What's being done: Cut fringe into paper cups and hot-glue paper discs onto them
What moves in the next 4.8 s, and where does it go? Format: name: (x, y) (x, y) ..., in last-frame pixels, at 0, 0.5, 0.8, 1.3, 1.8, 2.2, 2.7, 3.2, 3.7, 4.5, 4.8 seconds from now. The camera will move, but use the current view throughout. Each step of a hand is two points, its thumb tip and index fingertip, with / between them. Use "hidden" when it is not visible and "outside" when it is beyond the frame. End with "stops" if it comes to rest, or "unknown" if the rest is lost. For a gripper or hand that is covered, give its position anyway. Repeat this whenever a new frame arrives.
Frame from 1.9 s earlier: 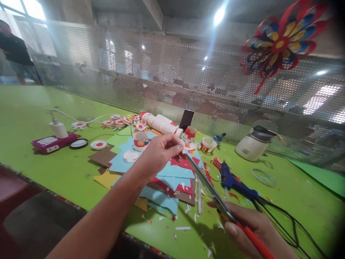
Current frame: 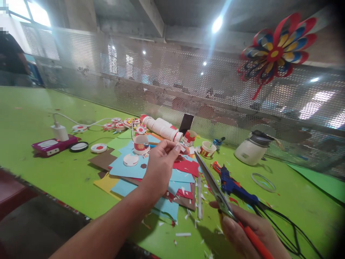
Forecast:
scissors with red and yellow handles: hidden (226, 212) (226, 215) (226, 215) (226, 215) (226, 214) (225, 209) (221, 204) (214, 197) (211, 205) (211, 217)
small paper cutout: (182, 147) (187, 151) (188, 154) (189, 155) (189, 155) (189, 156) (190, 157) (191, 158) (192, 168) (183, 159) (170, 139)
left hand: (184, 147)/(183, 150) (189, 150)/(186, 153) (190, 151)/(187, 155) (191, 152)/(188, 156) (190, 152)/(188, 156) (190, 153)/(188, 157) (192, 155)/(189, 158) (191, 157)/(192, 160) (194, 167)/(190, 164) (184, 157)/(181, 154) (169, 138)/(166, 137)

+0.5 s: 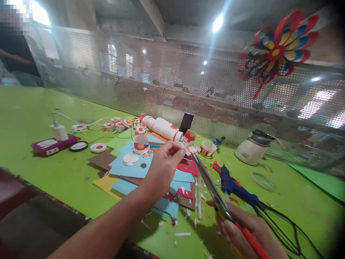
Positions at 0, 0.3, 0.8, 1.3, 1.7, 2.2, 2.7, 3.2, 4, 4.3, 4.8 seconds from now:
scissors with red and yellow handles: (226, 212) (227, 215) (226, 215) (226, 215) (226, 215) (225, 209) (221, 204) (214, 197) (211, 205) (211, 217) (211, 219)
small paper cutout: (187, 151) (188, 154) (189, 155) (189, 155) (189, 156) (190, 156) (191, 158) (192, 168) (183, 159) (170, 139) (157, 132)
left hand: (189, 150)/(186, 153) (190, 151)/(187, 154) (191, 152)/(188, 156) (190, 152)/(188, 156) (190, 153)/(188, 157) (192, 154)/(190, 157) (192, 157)/(192, 160) (194, 167)/(190, 164) (184, 157)/(181, 154) (169, 137)/(166, 136) (155, 129)/(154, 130)
right hand: (221, 221)/(207, 207) (221, 223)/(208, 211) (219, 223)/(208, 209) (220, 223)/(209, 210) (220, 222)/(209, 212) (219, 212)/(209, 208) (210, 202)/(208, 193) (207, 193)/(208, 191) (211, 214)/(216, 206) (211, 224)/(216, 210) (156, 179)/(155, 172)

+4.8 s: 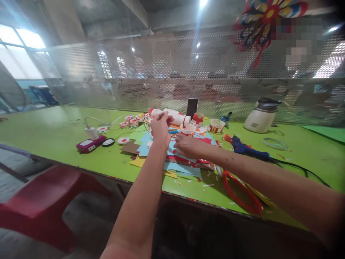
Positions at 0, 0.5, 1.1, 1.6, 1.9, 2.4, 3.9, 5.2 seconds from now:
small paper cutout: (171, 115) (174, 117) (208, 142) (212, 146) (212, 147) (212, 142) (217, 141) (218, 141)
left hand: (169, 113)/(168, 113) (173, 113)/(173, 114) (208, 143)/(211, 145) (211, 150)/(215, 150) (214, 148)/(212, 151) (215, 145)/(215, 147) (221, 144)/(217, 149) (218, 140)/(220, 140)
right hand: (177, 154)/(175, 150) (173, 156)/(170, 152) (208, 150)/(210, 151) (213, 151)/(212, 149) (212, 149)/(212, 148) (212, 143)/(212, 142) (218, 141)/(216, 145) (221, 139)/(216, 141)

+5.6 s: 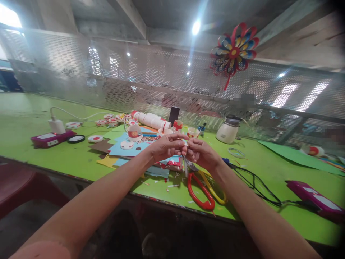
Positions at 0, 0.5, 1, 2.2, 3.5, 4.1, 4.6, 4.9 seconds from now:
left hand: (184, 144)/(188, 139) (179, 133)/(183, 141) (186, 143)/(185, 147) (186, 145)/(182, 150) (188, 145)/(186, 150) (189, 146)/(185, 152) (182, 136)/(184, 145) (182, 140)/(183, 147)

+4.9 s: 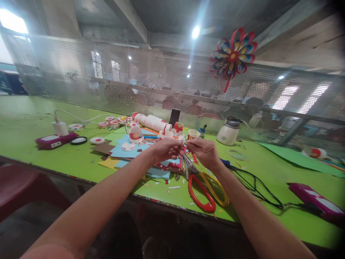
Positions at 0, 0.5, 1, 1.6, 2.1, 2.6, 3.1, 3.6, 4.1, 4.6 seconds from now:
scissors with red and yellow handles: (197, 178) (197, 178) (197, 178) (197, 178) (197, 178) (197, 178) (197, 173) (214, 154) (199, 152) (199, 154)
small paper cutout: (184, 142) (183, 143) (184, 142) (185, 146) (184, 146) (178, 132) (181, 128) (177, 126) (174, 123) (176, 126)
left hand: (183, 142)/(184, 148) (182, 144)/(182, 146) (185, 142)/(180, 146) (184, 139)/(184, 150) (188, 148)/(183, 152) (179, 132)/(178, 137) (181, 130)/(180, 135) (178, 127)/(178, 131) (174, 124)/(175, 127) (177, 127)/(179, 132)
right hand: (186, 145)/(184, 145) (186, 147)/(182, 145) (191, 140)/(186, 146) (187, 146)/(188, 149) (185, 146)/(183, 150) (200, 177)/(198, 173) (209, 187)/(201, 171) (219, 168)/(211, 169) (203, 161)/(192, 153) (204, 163)/(191, 158)

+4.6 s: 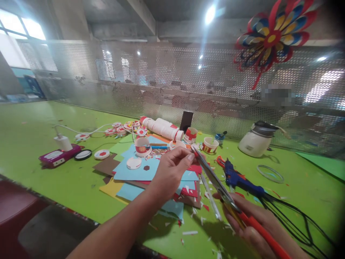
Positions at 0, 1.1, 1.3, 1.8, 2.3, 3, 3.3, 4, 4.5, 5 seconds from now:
scissors with red and yellow handles: (233, 207) (232, 211) (233, 212) (234, 219) (237, 224) (236, 226) (246, 222) (217, 208) (224, 222) (224, 222)
small paper cutout: (193, 153) (193, 154) (195, 155) (202, 162) (203, 165) (203, 165) (200, 163) (202, 162) (212, 196) (213, 201)
left hand: (195, 156)/(197, 162) (196, 158)/(198, 164) (197, 160)/(200, 167) (202, 173)/(205, 179) (203, 175)/(207, 182) (204, 171)/(207, 178) (202, 165)/(204, 173) (200, 166)/(202, 170) (215, 197)/(212, 204) (214, 208)/(208, 213)
right hand: (243, 229)/(214, 198) (235, 229)/(214, 198) (236, 231)/(216, 199) (240, 254)/(219, 208) (239, 258)/(222, 210) (231, 241)/(221, 209) (237, 231)/(227, 207) (220, 211)/(216, 203) (216, 201)/(213, 201) (216, 212)/(213, 217)

